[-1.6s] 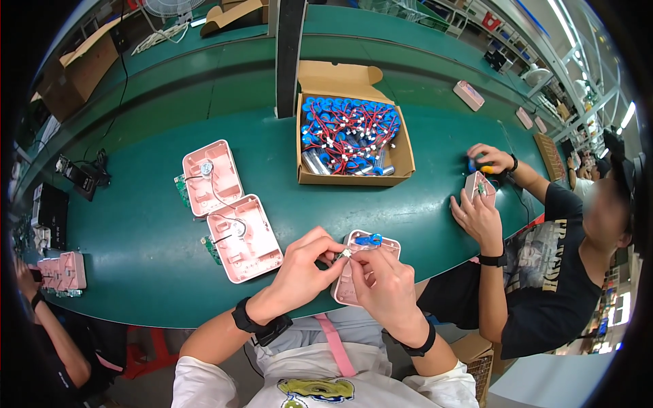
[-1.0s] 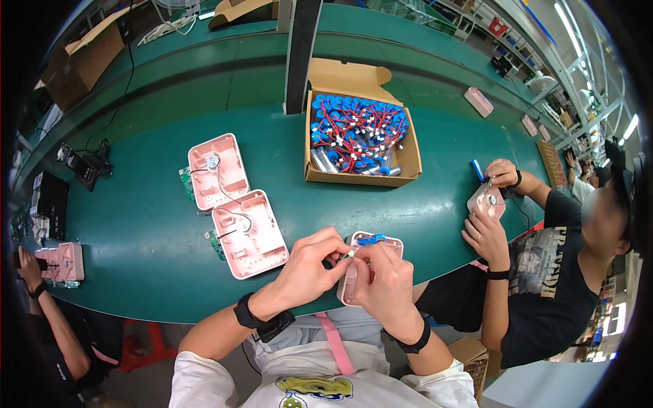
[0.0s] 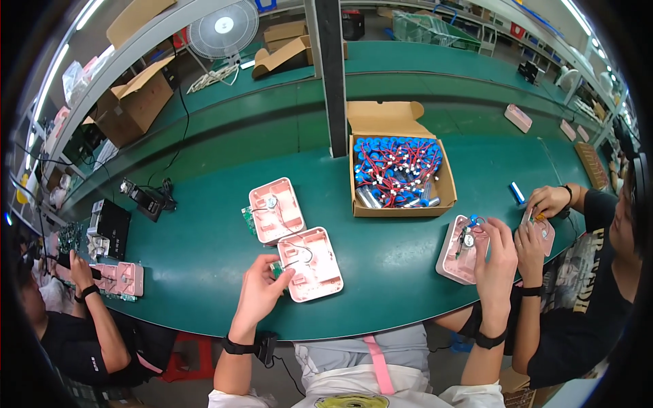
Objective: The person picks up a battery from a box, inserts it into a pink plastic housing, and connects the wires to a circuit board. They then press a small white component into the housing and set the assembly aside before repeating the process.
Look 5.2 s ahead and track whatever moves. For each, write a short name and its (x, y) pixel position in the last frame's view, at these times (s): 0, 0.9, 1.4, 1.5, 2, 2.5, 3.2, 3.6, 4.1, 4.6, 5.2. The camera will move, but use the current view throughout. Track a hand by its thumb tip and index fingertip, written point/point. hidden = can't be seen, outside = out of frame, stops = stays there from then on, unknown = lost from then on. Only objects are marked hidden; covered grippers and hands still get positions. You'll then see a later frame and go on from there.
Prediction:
pink plastic housing: (310, 264) (388, 290) (390, 291) (389, 290) (391, 291) stops
green circuit board: (278, 269) (360, 273) (360, 280) (360, 280) (361, 281) (368, 276) stops
left hand: (293, 274)/(281, 263) (371, 284)/(367, 270) (370, 279)/(367, 270) (369, 280)/(367, 271) (369, 282)/(368, 273) (371, 282)/(370, 272) (372, 284)/(372, 273) stops
right hand: (481, 240)/(484, 231) (408, 269)/(399, 266) (413, 270)/(402, 268) (411, 272)/(403, 268) (419, 268)/(420, 266) (381, 277)/(385, 274) (380, 277)/(384, 276) (381, 278)/(383, 277) (411, 230)/(413, 219) (406, 180)/(404, 183) (406, 179)/(404, 181)

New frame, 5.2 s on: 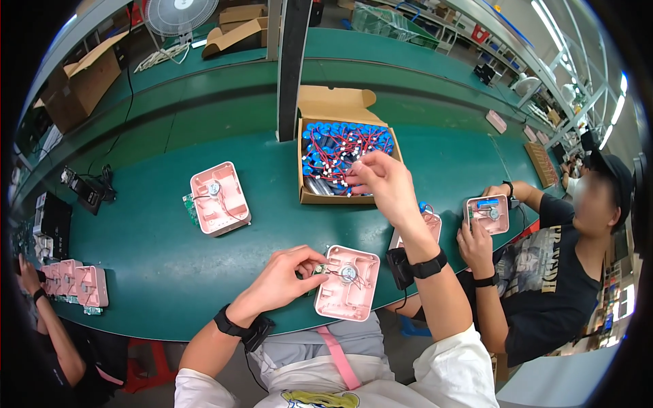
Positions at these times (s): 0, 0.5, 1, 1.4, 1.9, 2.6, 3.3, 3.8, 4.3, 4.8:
pink plastic housing: (347, 283) (347, 283) (347, 283) (347, 283) (347, 283) (347, 283) (347, 283) (349, 279) (388, 257) (393, 253)
pink plastic housing: (219, 198) (219, 198) (219, 198) (219, 198) (219, 198) (219, 198) (219, 198) (219, 198) (219, 198) (248, 212)
blue battery with wires: (352, 175) (363, 170) (368, 209) (348, 252) (348, 253) (346, 251) (346, 251) (352, 256) (391, 237) (392, 232)
green circuit board: (319, 269) (316, 269) (316, 269) (320, 270) (319, 267) (326, 267) (328, 269) (337, 290) (360, 279) (383, 267)
green circuit board: (190, 208) (190, 208) (190, 208) (190, 208) (190, 208) (190, 208) (190, 208) (190, 208) (204, 212) (218, 216)
left hand: (326, 276)/(326, 261) (325, 276)/(325, 261) (323, 279)/(322, 264) (325, 279)/(325, 263) (325, 278)/(319, 262) (324, 273)/(323, 265) (326, 276)/(323, 268) (316, 280)/(333, 278) (223, 219)/(222, 202) (233, 226)/(221, 205)
right hand: (357, 164)/(354, 166) (380, 123)/(374, 126) (407, 171)/(399, 163) (386, 230)/(381, 224) (347, 267)/(348, 264) (339, 270)/(342, 266) (338, 272)/(342, 269) (333, 312)/(340, 279) (368, 296)/(376, 260) (333, 318)/(331, 294)

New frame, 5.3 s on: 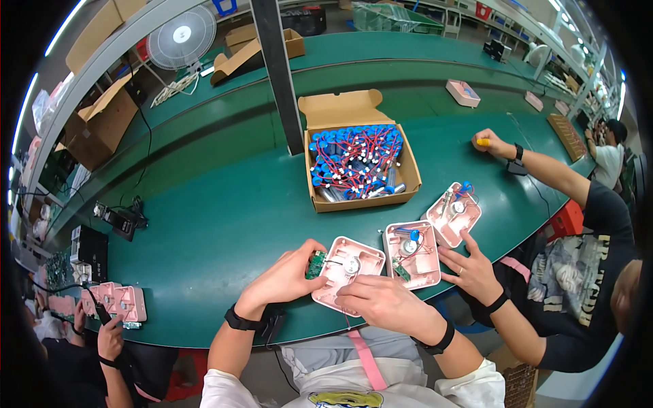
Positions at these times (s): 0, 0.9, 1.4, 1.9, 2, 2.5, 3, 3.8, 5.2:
left hand: (326, 280)/(322, 253) (333, 277)/(330, 259) (329, 269)/(327, 260) (328, 270)/(326, 262) (329, 270)/(326, 262) (329, 271)/(329, 264) (330, 272)/(328, 266) (328, 270)/(322, 265) (329, 269)/(323, 264)
right hand: (356, 307)/(337, 300) (370, 262)/(362, 262) (353, 269)/(354, 271) (341, 270)/(344, 269) (342, 268)/(344, 267) (340, 267)/(343, 266) (340, 265)/(342, 263) (407, 243)/(407, 229) (406, 156)/(398, 152)

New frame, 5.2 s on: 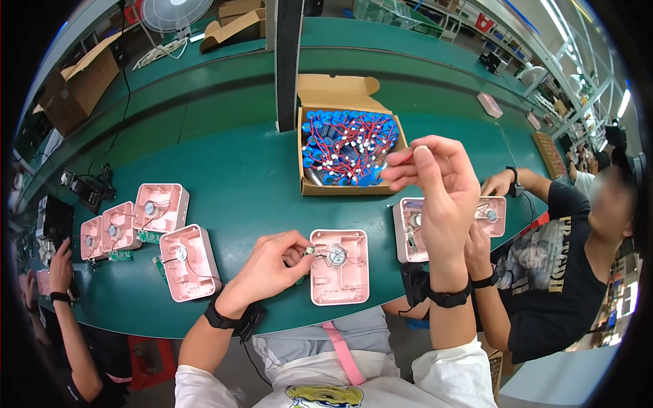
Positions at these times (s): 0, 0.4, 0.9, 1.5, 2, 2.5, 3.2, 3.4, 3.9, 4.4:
blue battery with wires: (369, 177) (335, 239) (334, 242) (337, 247) (334, 237) stops
green circuit board: (309, 251) (314, 260) (313, 255) (314, 254) (313, 262) (307, 270) (316, 254) stops
left hand: (311, 258)/(305, 251) (314, 265)/(314, 254) (313, 261)/(311, 252) (315, 260)/(313, 251) (321, 262)/(325, 249) (321, 262)/(324, 252) (317, 261)/(317, 246) stops
right hand: (419, 149)/(409, 143) (378, 199)/(367, 192) (341, 248)/(338, 237) (337, 268)/(337, 260) (334, 262)/(335, 257) (334, 263)/(334, 257) (331, 258)/(331, 252) stops

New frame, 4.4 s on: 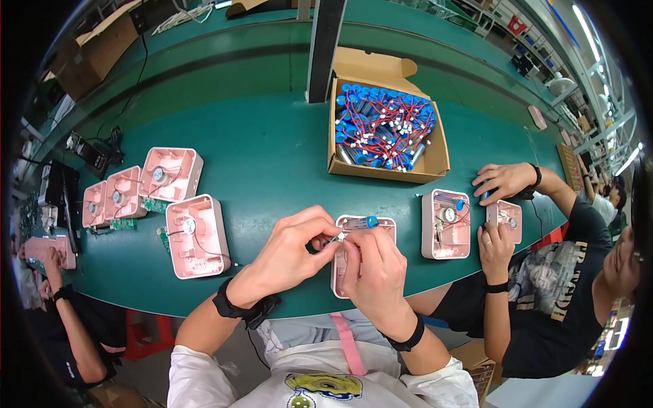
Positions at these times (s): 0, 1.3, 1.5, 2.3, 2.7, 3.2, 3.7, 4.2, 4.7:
pink plastic housing: (364, 256) (405, 238) (423, 229) (430, 228) stops
pink plastic housing: (198, 237) (198, 237) (198, 237) (306, 251) (321, 256) (347, 260) (345, 266) (351, 269) (371, 269)
pink plastic housing: (170, 174) (170, 174) (170, 174) (170, 174) (209, 173) (287, 187) stops
pink plastic housing: (124, 194) (124, 194) (124, 194) (137, 190) (157, 192) (219, 166) stops
pink plastic housing: (95, 205) (95, 205) (95, 205) (95, 204) (113, 194) (181, 126) (203, 112) stops
blue battery with wires: (360, 222) (397, 216) (417, 204) (424, 205) stops
green circuit board: (164, 240) (164, 240) (164, 240) (267, 259) (285, 262) (310, 264) (308, 265) (310, 252) (326, 258)
left hand: (336, 246)/(337, 235) (135, 234)/(124, 216) (171, 243)/(160, 235) (129, 203)/(103, 186) (158, 198)/(127, 175) (215, 174)/(201, 125) (266, 235)/(260, 204) (327, 262)/(312, 249) (343, 258)/(332, 246)
right hand: (349, 243)/(351, 240) (398, 269)/(405, 237) (416, 256)/(427, 225) (315, 297)/(295, 276) (341, 299)/(316, 285) (361, 304)/(338, 289) (367, 310)/(347, 292) (368, 264)/(364, 251) (391, 248)/(388, 242)

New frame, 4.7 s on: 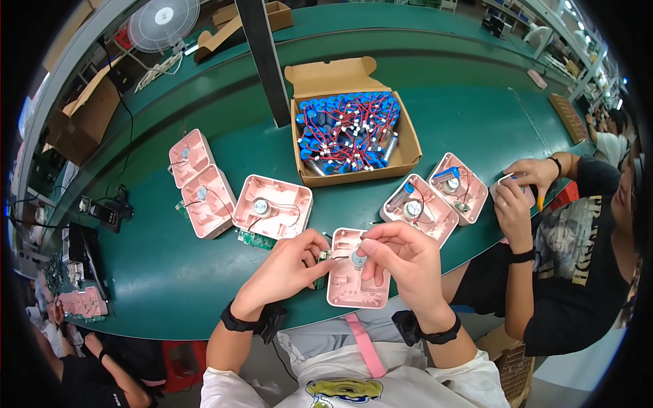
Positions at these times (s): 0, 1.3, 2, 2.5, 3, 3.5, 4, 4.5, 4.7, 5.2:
blue battery with wires: hidden hidden hidden hidden (367, 150) (347, 246) (349, 237) (346, 235) (354, 239) (360, 251)
right hand: (368, 245)/(365, 239) (346, 256)/(347, 253) (395, 185)/(388, 172) (378, 153)/(371, 149) (392, 94)/(380, 91) (383, 202)/(374, 197) (381, 218)/(368, 217) (378, 208)/(365, 211) (381, 234)/(372, 237) (371, 305)/(363, 299)

